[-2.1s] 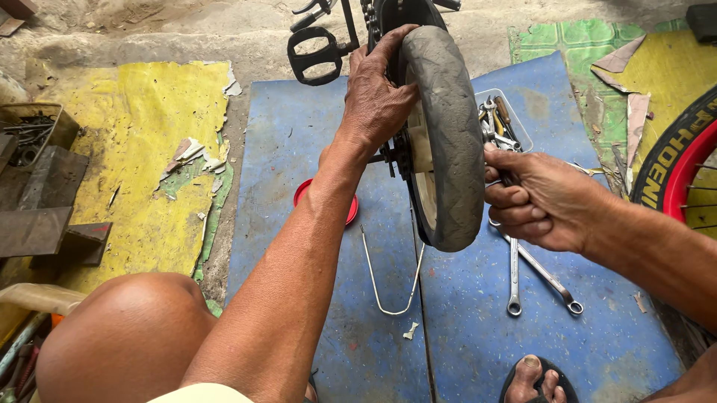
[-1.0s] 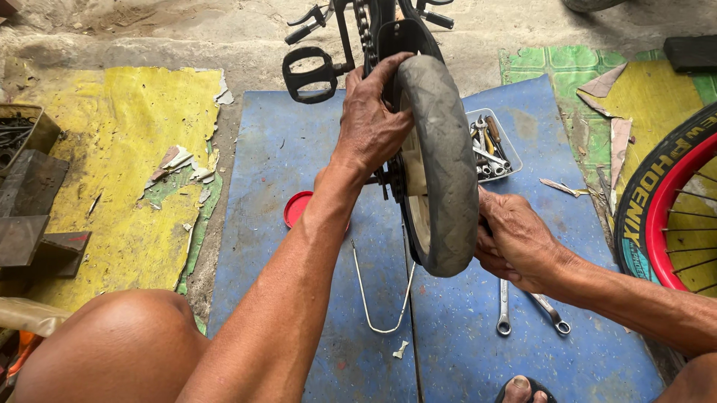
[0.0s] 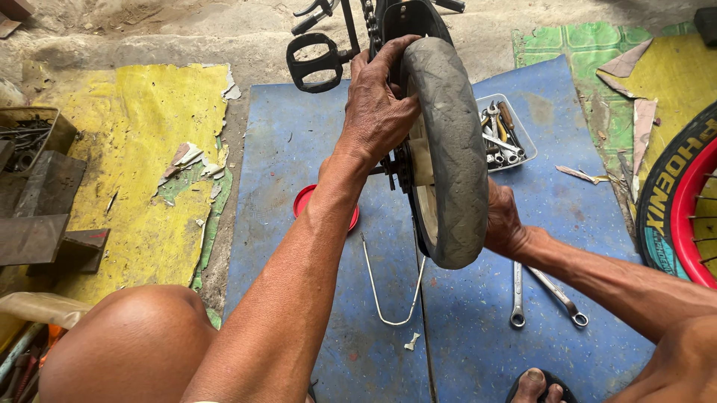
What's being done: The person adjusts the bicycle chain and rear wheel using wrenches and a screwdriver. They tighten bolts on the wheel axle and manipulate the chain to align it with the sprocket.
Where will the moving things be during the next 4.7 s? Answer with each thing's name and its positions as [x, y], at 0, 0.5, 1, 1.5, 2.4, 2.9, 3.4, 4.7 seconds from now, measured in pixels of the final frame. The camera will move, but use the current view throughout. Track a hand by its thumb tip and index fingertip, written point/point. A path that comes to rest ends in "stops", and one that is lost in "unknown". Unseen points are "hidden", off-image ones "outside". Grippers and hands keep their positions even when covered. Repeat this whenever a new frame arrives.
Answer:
dark double open-end wrench: hidden hidden [512, 208] [507, 218] [507, 211] [507, 208] [531, 198] [495, 230]
right hand: [449, 207]/[454, 189] [486, 188]/[467, 177] [502, 169]/[507, 207] [493, 173]/[486, 205] [458, 190]/[461, 172] [509, 180]/[505, 208] [505, 163]/[511, 179] [486, 182]/[469, 203]

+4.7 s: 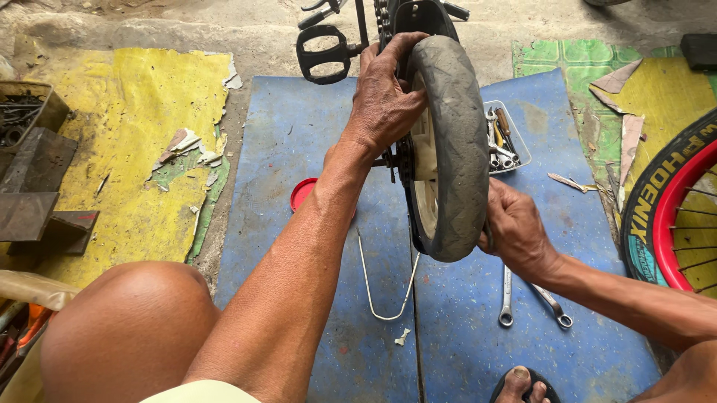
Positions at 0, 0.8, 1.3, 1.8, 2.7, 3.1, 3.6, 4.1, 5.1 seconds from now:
dark double open-end wrench: [487, 233] [524, 143] [497, 145] [507, 147] [500, 218] [498, 210] [501, 204] [492, 216] [485, 220]
left hand: [448, 78]/[429, 36] [417, 78]/[367, 35] [348, 33]/[373, 40] [348, 27]/[383, 27] [359, 27]/[405, 35] [361, 25]/[405, 32] [360, 27]/[404, 33] [359, 23]/[401, 31] [367, 28]/[392, 26]
right hand: [482, 185]/[464, 206] [506, 155]/[495, 143] [490, 156]/[471, 147] [505, 148]/[481, 136] [503, 195]/[487, 207] [494, 179]/[485, 194] [497, 177]/[496, 197] [484, 183]/[477, 200] [482, 188]/[470, 188]

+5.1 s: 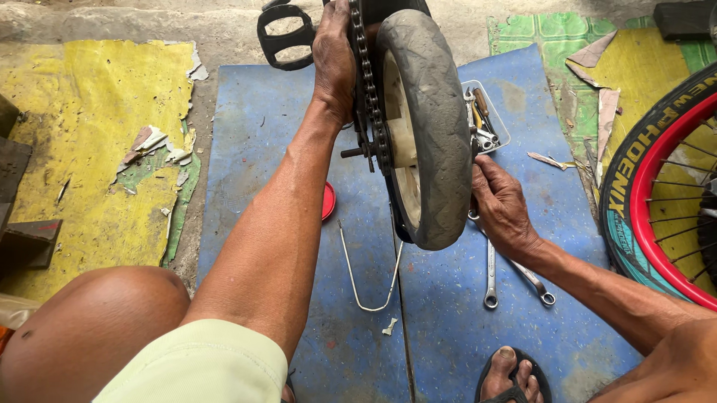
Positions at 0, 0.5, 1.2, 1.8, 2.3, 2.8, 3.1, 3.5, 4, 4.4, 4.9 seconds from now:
left hand: [340, 2]/outside [339, 6]/[368, 11] [354, 8]/outside [336, 2]/[373, 4] [338, 0]/[374, 11] outside/[378, 6] [369, 18]/outside [379, 31]/outside [381, 30]/outside outside outside
right hand: [470, 170]/[458, 170] [470, 168]/[453, 180] [464, 173]/[446, 175] [445, 165]/[437, 152] [469, 158]/[469, 192] [483, 164]/[476, 191] [470, 162]/[459, 191] [457, 156]/[439, 147] [459, 155]/[438, 173] [463, 150]/[452, 179] [466, 154]/[454, 180]

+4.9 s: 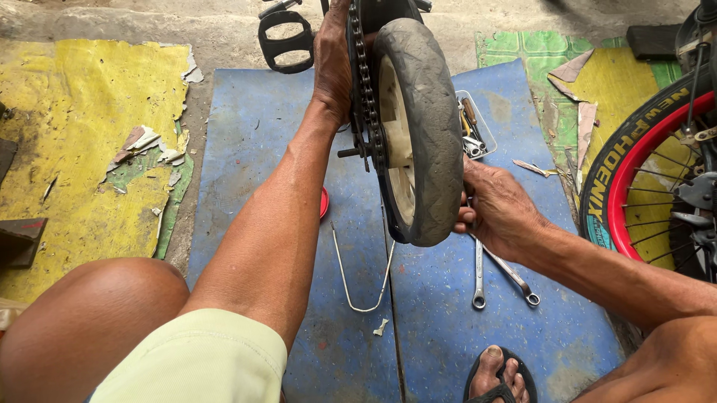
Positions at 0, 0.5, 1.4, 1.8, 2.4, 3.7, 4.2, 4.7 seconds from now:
dark double open-end wrench: [468, 199] [496, 133] [478, 78] [470, 52] [486, 127] [500, 119] hidden hidden
left hand: [342, 5]/[373, 4] [352, 13]/[370, 2] [395, 23]/outside [397, 26]/outside [377, 14]/outside [246, 27]/[243, 24] [74, 268]/outside outside
right hand: [461, 157]/[449, 182] [502, 140]/[513, 132] [468, 98]/[491, 89] [451, 94]/[483, 71] [454, 144]/[491, 135] [488, 95]/[481, 124] unknown

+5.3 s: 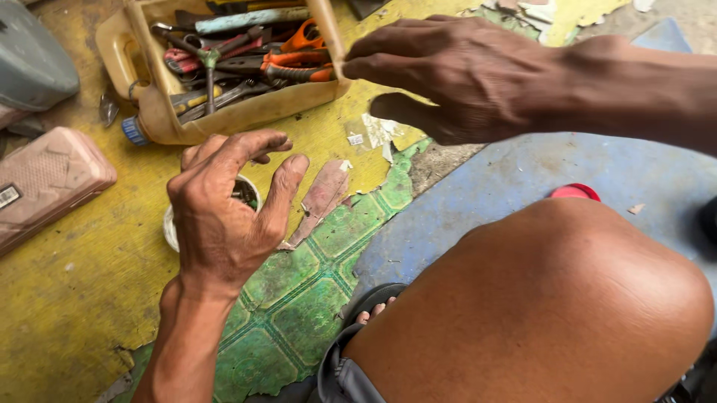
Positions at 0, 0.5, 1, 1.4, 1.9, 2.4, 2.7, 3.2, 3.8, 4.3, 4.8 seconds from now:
dark gray open-end spanner: hidden hidden hidden [213, 28] outside outside outside outside hidden hidden hidden
left hand: [297, 163]/[279, 144] [235, 108]/[232, 119] [250, 84]/[252, 72] outside/[189, 6] outside outside outside outside outside outside outside
right hand: [378, 113]/[348, 68] [323, 128]/[310, 85] [330, 126]/[315, 85] [344, 74]/[336, 44] outside outside outside outside/[706, 370] outside/[715, 325] outside outside

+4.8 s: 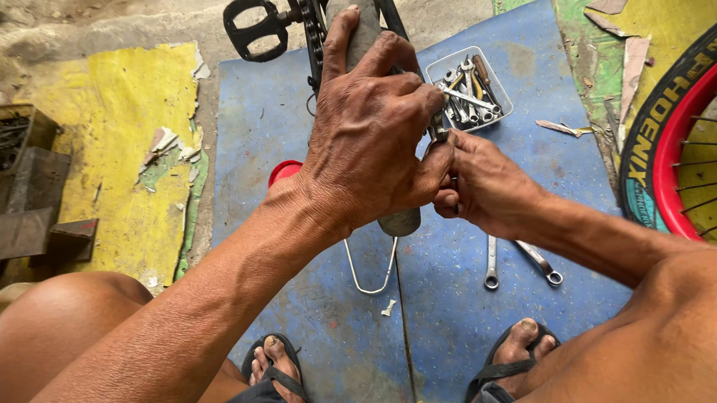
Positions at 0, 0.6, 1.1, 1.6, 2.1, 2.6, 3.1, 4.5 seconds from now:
dark gray open-end spanner: hidden [508, 126] outside outside outside [600, 78] [560, 123] hidden
left hand: [437, 142]/[433, 112] [474, 152]/[466, 117] [458, 187]/[455, 136] [460, 183]/[461, 137] [488, 167]/[496, 132] [508, 151]/[513, 125] [512, 126]/[518, 108] [532, 82]/[520, 63]
right hand: [443, 140]/[436, 154] [525, 132]/[523, 151] outside outside outside [605, 88]/[599, 112] [566, 127]/[559, 147] [522, 115]/[513, 130]

